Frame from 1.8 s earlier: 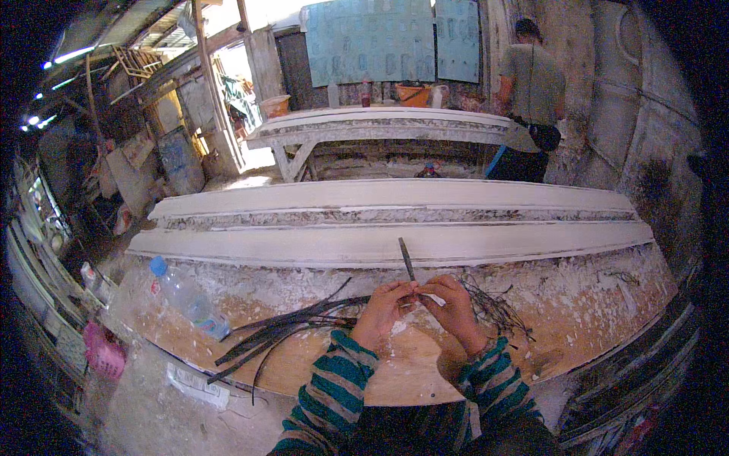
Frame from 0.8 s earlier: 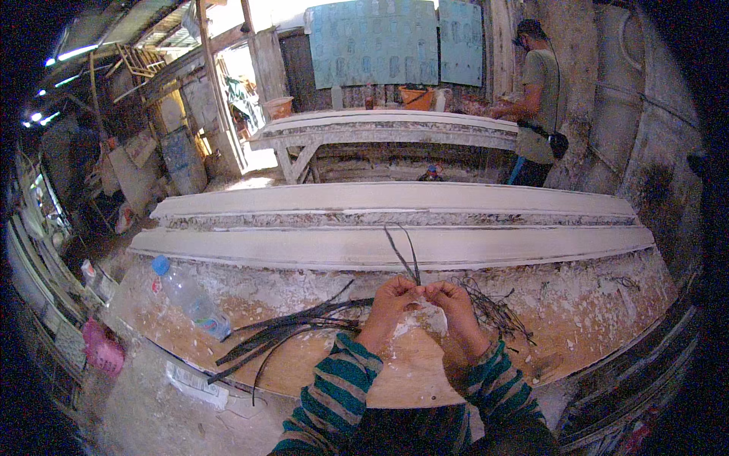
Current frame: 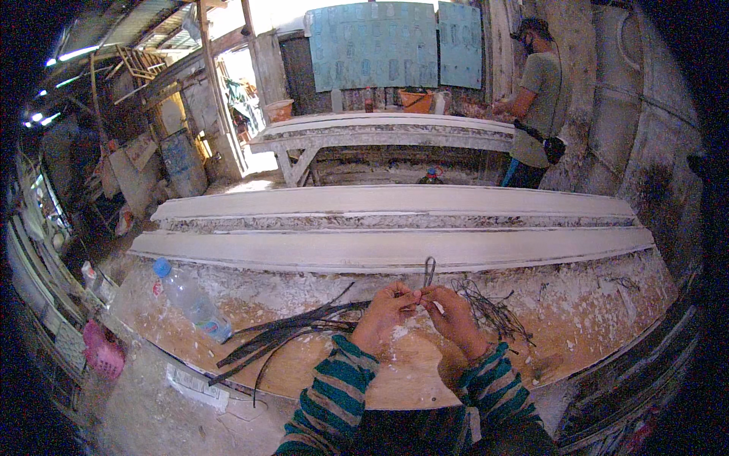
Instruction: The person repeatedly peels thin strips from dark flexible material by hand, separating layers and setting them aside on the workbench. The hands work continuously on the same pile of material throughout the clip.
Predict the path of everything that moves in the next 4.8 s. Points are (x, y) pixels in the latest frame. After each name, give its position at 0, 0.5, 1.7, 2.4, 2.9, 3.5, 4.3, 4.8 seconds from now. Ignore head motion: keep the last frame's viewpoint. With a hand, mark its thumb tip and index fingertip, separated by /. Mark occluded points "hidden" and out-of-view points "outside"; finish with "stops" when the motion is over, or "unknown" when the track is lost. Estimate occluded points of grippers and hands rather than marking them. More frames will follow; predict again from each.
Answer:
thin dark flexible strip: (428, 276) (425, 296) (433, 305) (436, 311) (424, 296) (434, 322) stops
left hand: (417, 294)/(412, 297) (422, 296)/(416, 283) (421, 298)/(418, 294) (418, 293)/(409, 285) (418, 295)/(415, 281) (419, 292)/(419, 289) (422, 296)/(423, 295) (411, 284)/(412, 288)

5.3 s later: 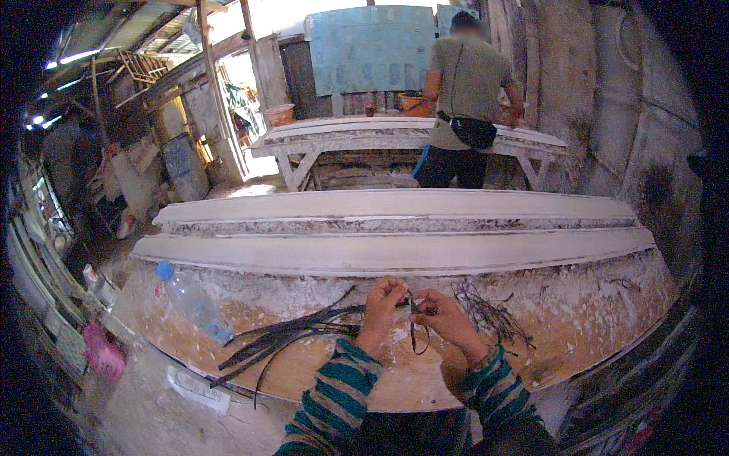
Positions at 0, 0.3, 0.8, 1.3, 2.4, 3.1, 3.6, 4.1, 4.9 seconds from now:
thin dark flexible strip: (415, 324) (424, 299) (419, 281) (416, 281) (396, 302) (427, 291) (427, 286) (400, 308) (443, 307)
left hand: (405, 286)/(404, 288) (428, 302)/(425, 283) (399, 284)/(399, 281) (409, 291)/(403, 296) (379, 280)/(378, 281) (425, 310)/(420, 309) (413, 298)/(407, 300) (383, 281)/(383, 283) (433, 337)/(426, 335)
right hand: (414, 318)/(415, 305) (429, 298)/(431, 295) (459, 281)/(455, 280) (432, 305)/(434, 289) (416, 324)/(412, 321) (440, 294)/(448, 292) (447, 288)/(448, 279) (420, 326)/(415, 324) (451, 285)/(455, 284)

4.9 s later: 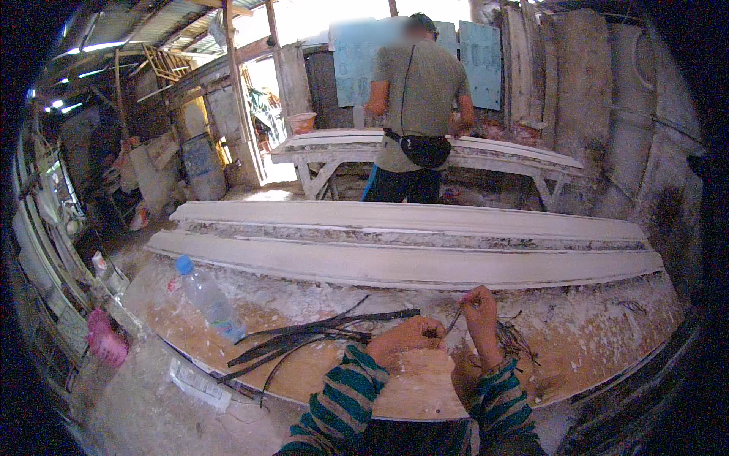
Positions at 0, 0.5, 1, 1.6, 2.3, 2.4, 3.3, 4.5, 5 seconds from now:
thin dark flexible strip: (453, 320) (413, 306) (424, 310) (448, 311) (416, 316) (417, 316) (447, 307) (438, 312) (453, 316)
left hand: (442, 348)/(435, 347) (398, 290)/(392, 293) (412, 306)/(407, 305) (434, 326)/(424, 326) (404, 297)/(403, 297) (406, 298)/(405, 297) (430, 322)/(426, 323) (429, 316)/(424, 316) (444, 338)/(439, 340)
right hand: (463, 300)/(466, 299) (432, 327)/(432, 321) (433, 331)/(438, 326) (466, 299)/(467, 295) (425, 340)/(425, 335) (427, 338)/(428, 334) (463, 299)/(465, 296) (447, 310)/(454, 312) (459, 299)/(458, 296)

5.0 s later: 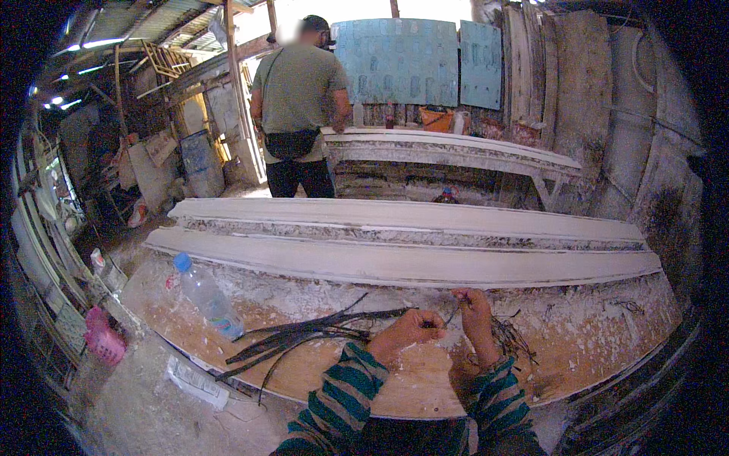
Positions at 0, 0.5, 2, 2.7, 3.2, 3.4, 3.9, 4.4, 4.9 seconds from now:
thin dark flexible strip: (452, 315) (441, 298) (455, 317) (429, 298) (415, 305) (415, 311) (418, 314) (422, 316) (435, 297)
left hand: (443, 337)/(438, 339) (424, 307)/(417, 311) (451, 339)/(444, 338) (408, 297)/(402, 302) (401, 293)/(392, 299) (402, 292)/(395, 298) (407, 293)/(398, 299) (407, 295)/(402, 300) (419, 304)/(413, 306)
right hand: (458, 298)/(457, 295) (458, 300)/(461, 299) (457, 302)/(456, 297) (448, 304)/(453, 304) (436, 322)/(432, 321) (433, 330)/(427, 328) (431, 336)/(429, 334) (433, 331)/(433, 327) (445, 306)/(452, 305)

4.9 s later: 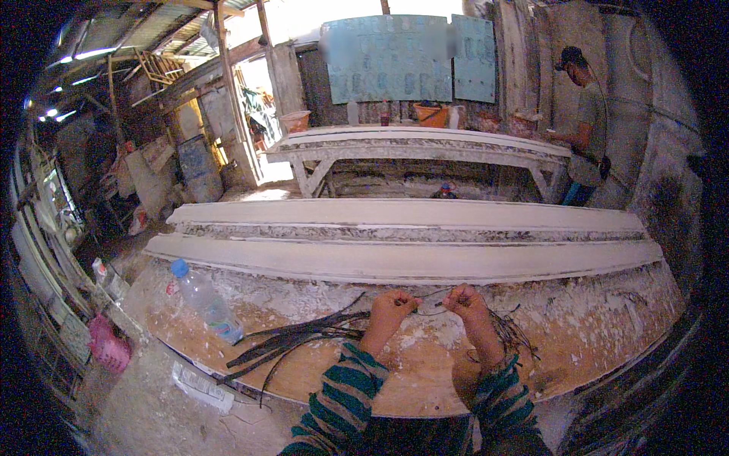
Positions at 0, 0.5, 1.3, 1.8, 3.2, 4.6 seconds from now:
thin dark flexible strip: (433, 294) (451, 313) (425, 296) (394, 311) (529, 341) hidden
wide dark flexible strip: (338, 318) (338, 318) (338, 318) (338, 318) (328, 317) (419, 307)
left hand: (417, 301)/(412, 304) (444, 335)/(440, 334) (399, 291)/(399, 292) (377, 280)/(373, 287) (320, 341)/(320, 335) (415, 288)/(412, 291)
right hand: (443, 303)/(450, 302) (461, 298)/(463, 292) (448, 303)/(452, 306) (410, 332)/(415, 331) (534, 338)/(539, 332) (422, 312)/(421, 308)

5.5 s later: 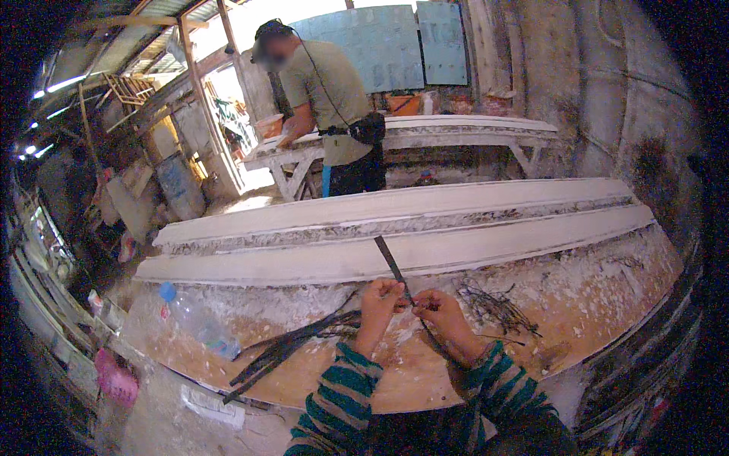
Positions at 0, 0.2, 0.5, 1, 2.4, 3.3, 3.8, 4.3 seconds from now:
left hand: (402, 285)/(398, 287) (399, 283)/(397, 286) (396, 281)/(397, 283) (412, 292)/(413, 295) (413, 297)/(411, 294) (412, 297)/(408, 294) (414, 296)/(415, 295) (418, 301)/(414, 300)
right hand: (416, 312)/(417, 304) (418, 308)/(417, 307) (420, 306)/(417, 309) (422, 301)/(422, 306) (420, 307)/(422, 301) (418, 307)/(417, 297) (424, 298)/(419, 301) (422, 302)/(422, 302)

